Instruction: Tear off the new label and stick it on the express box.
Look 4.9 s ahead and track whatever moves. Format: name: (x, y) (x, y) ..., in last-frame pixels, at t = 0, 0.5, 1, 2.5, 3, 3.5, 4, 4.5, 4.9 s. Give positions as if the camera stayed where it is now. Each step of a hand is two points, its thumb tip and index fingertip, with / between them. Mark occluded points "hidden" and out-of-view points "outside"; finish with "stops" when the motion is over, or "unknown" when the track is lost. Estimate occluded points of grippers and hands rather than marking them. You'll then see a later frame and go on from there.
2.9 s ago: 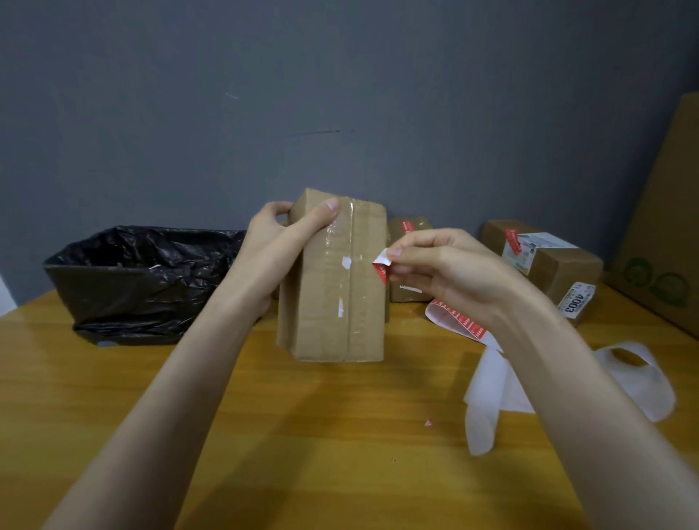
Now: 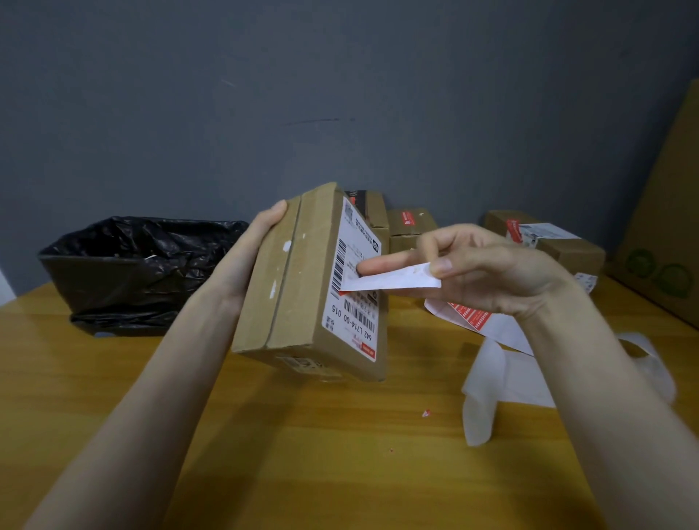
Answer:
small cardboard box with white barcode label: hidden hidden (354, 339) (383, 354) stops
torn red sticker: (391, 280) (397, 287) (515, 229) (441, 232) (407, 255) (389, 250) (383, 253) (403, 259) (385, 260)
right hand: (425, 272)/(438, 276) (429, 276)/(442, 280) (483, 206)/(516, 215) (427, 208)/(431, 235) (377, 236)/(389, 260) (391, 211)/(385, 258) (395, 263)/(408, 254) (406, 231)/(399, 224) (391, 227)/(378, 233)

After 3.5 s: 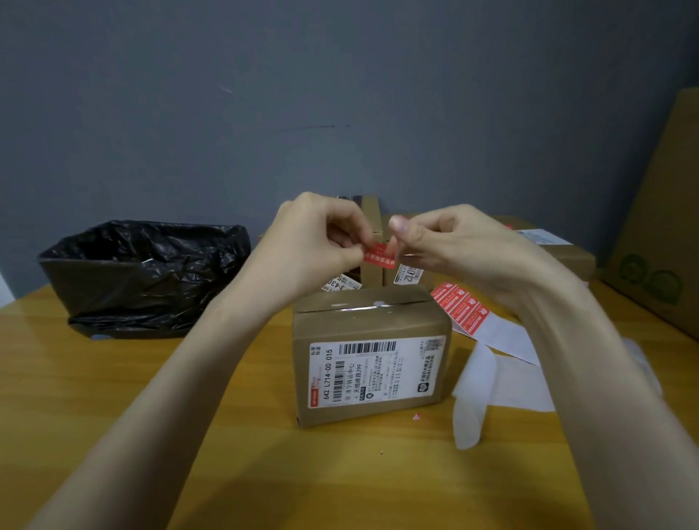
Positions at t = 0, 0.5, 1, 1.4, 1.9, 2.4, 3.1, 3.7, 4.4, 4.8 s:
torn red sticker: (379, 256) (374, 259) (393, 264) (375, 265) (387, 253) (380, 227) (372, 217) (366, 224) (305, 243) (242, 252)
left hand: (355, 249)/(374, 251) (360, 243)/(364, 240) (373, 254)/(377, 255) (366, 257)/(376, 252) (363, 227)/(361, 186) (388, 262)/(384, 248) (358, 241)/(364, 233) (357, 231)/(370, 207) (290, 203)/(301, 236) (242, 237)/(237, 226)
right hand: (378, 218)/(375, 264) (386, 268)/(398, 260) (396, 237)/(390, 231) (381, 233)/(369, 239) (372, 250)/(372, 238) (379, 204)/(387, 204) (388, 205)/(397, 200) (363, 221)/(361, 218) (292, 254)/(301, 234) (234, 257)/(257, 236)

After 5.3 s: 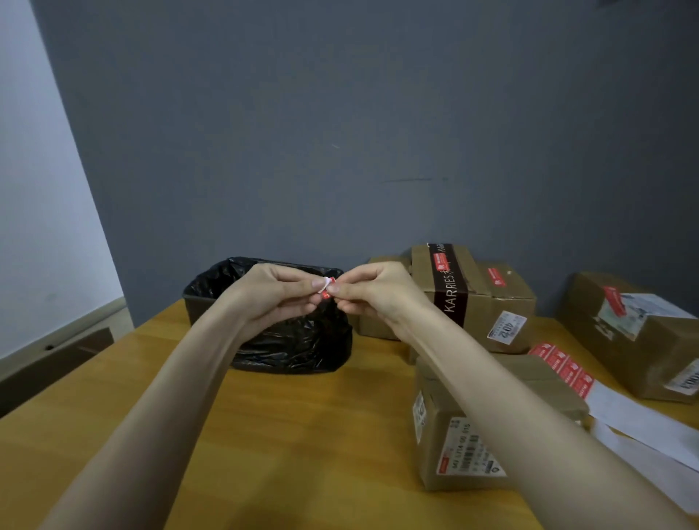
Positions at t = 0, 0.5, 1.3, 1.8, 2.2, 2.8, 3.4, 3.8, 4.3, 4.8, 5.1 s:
torn red sticker: (327, 288) (292, 270) (281, 298) (274, 293) (278, 300) hidden hidden hidden hidden hidden hidden
intact red sticker: hidden hidden hidden hidden hidden hidden hidden hidden (609, 408) (646, 379) (639, 367)
white backing strip with red stickers: (639, 432) (639, 432) (639, 432) (639, 432) (639, 432) (639, 432) (639, 432) (634, 459) (628, 451) (667, 449) (671, 448)
left hand: (323, 284)/(330, 282) (285, 275)/(287, 267) (285, 295)/(275, 282) (272, 288)/(271, 273) (273, 292)/(270, 275) (335, 256)/(361, 257) (634, 345)/(666, 320) (617, 414)/(603, 387) (591, 395)/(570, 372) (645, 391)/(639, 343) (653, 375)/(609, 345)
right hand: (326, 290)/(328, 288) (321, 263)/(319, 267) (318, 279)/(317, 281) (310, 280)/(299, 278) (317, 281)/(309, 279) (393, 252)/(381, 246) (644, 392)/(613, 377) (637, 428)/(613, 424) (653, 403)/(635, 406) (643, 361)/(664, 345) (641, 363)/(642, 361)

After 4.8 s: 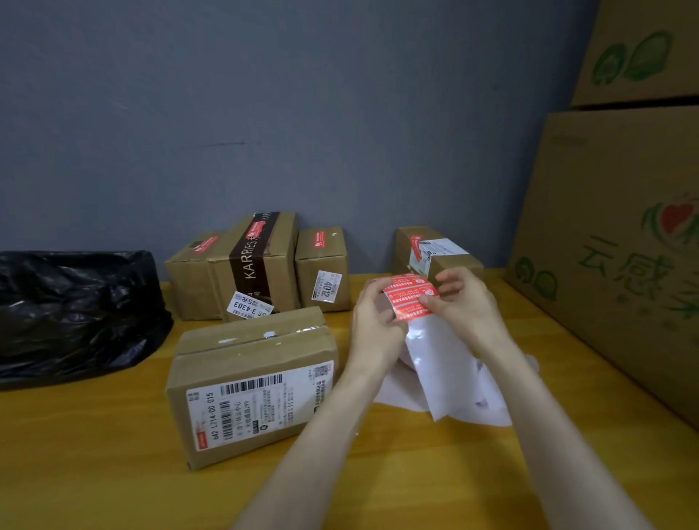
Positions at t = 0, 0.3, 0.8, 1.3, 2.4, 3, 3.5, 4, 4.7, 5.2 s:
intact red sticker: (415, 310) (403, 301) (396, 307) (438, 280) (285, 273) (237, 281) (236, 293) (243, 321) (247, 336) (246, 342)
white backing strip with red stickers: (442, 366) (438, 365) (432, 381) (427, 376) (419, 381) stops
left hand: (409, 321)/(402, 279) (412, 305)/(382, 285) (396, 313)/(378, 299) (369, 332)/(390, 318) (297, 257)/(297, 251) (232, 275)/(220, 266) (223, 273)/(218, 278) (226, 316)/(229, 299) (227, 330)/(212, 306) (235, 333)/(217, 309)
right hand: (416, 295)/(434, 279) (406, 297)/(404, 295) (397, 304)/(395, 302) (471, 260)/(464, 262) (311, 270)/(311, 262) (272, 268)/(280, 272) (271, 277)/(277, 286) (278, 304)/(282, 283) (273, 315)/(288, 290) (272, 323)/(287, 299)

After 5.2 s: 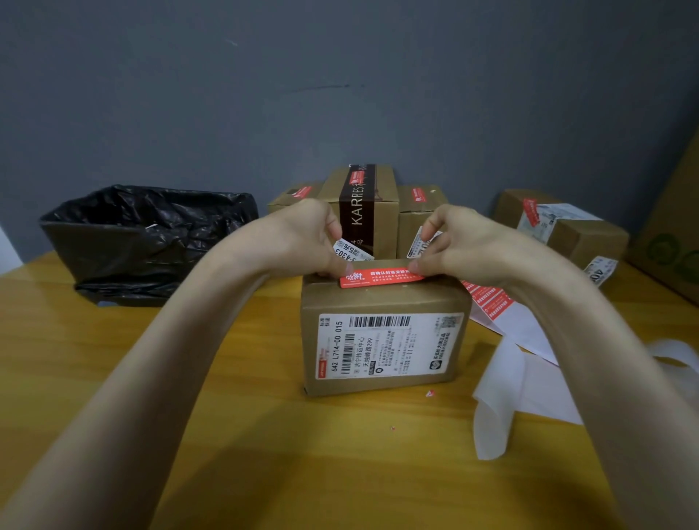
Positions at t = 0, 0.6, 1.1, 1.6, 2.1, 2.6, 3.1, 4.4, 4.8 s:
small cardboard box with white barcode label: (383, 329) (383, 329) (383, 329) (383, 329) (383, 329) (383, 329) (383, 329) (456, 296) (469, 211)
intact red sticker: (380, 278) (378, 277) (377, 280) (376, 280) (374, 276) (374, 276) (374, 276) (453, 262) (469, 160)
left hand: (358, 271)/(345, 243) (358, 270)/(343, 244) (354, 277)/(344, 246) (349, 277)/(334, 245) (339, 233)/(357, 244) (328, 272)/(358, 284) (325, 269)/(348, 280) unknown
right hand: (395, 266)/(414, 241) (394, 266)/(413, 243) (394, 271)/(412, 249) (395, 268)/(426, 264) (417, 234)/(416, 235) (434, 261)/(415, 278) (426, 264)/(408, 272) (524, 315)/(468, 207) (506, 208)/(528, 129)

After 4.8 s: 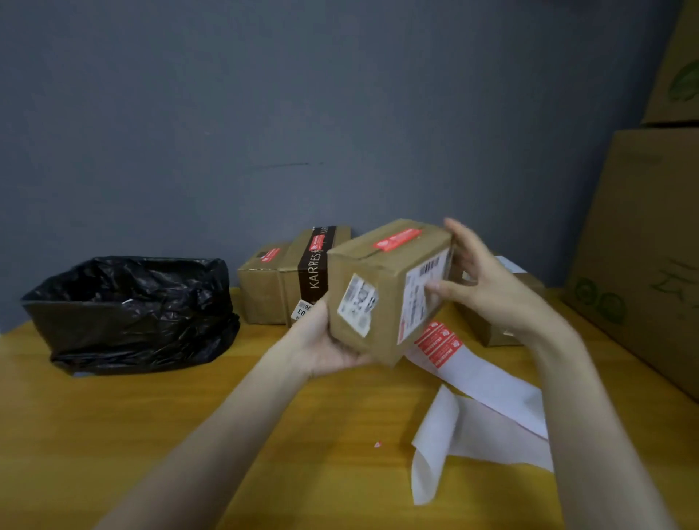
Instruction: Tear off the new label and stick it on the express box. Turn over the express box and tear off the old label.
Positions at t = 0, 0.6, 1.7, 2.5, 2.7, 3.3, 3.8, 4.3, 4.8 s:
small cardboard box with white barcode label: (390, 288) (441, 256) (426, 279) (426, 277) (426, 277) (426, 277) (426, 277) (426, 277) hidden
intact red sticker: (396, 239) (434, 218) (420, 258) (421, 259) (421, 259) (421, 259) (421, 259) (421, 259) hidden
long cardboard box with slanted red sticker: (509, 295) (509, 295) (509, 295) (509, 295) (501, 286) (539, 226) (372, 305) (330, 368) (332, 370)
left hand: (355, 283)/(389, 299) (401, 232)/(417, 248) (414, 283)/(417, 276) (495, 309)/(499, 286) (499, 321)/(501, 292) (464, 307)/(491, 292) (238, 251)/(283, 264) (287, 349)/(309, 306) (281, 354)/(312, 309)
right hand: (423, 282)/(438, 215) (454, 257)/(460, 234) (437, 291)/(450, 269) (521, 275)/(541, 268) (501, 280)/(535, 266) (579, 257)/(633, 238) (455, 288)/(452, 246) (406, 347)/(386, 308) (342, 283)/(330, 280)

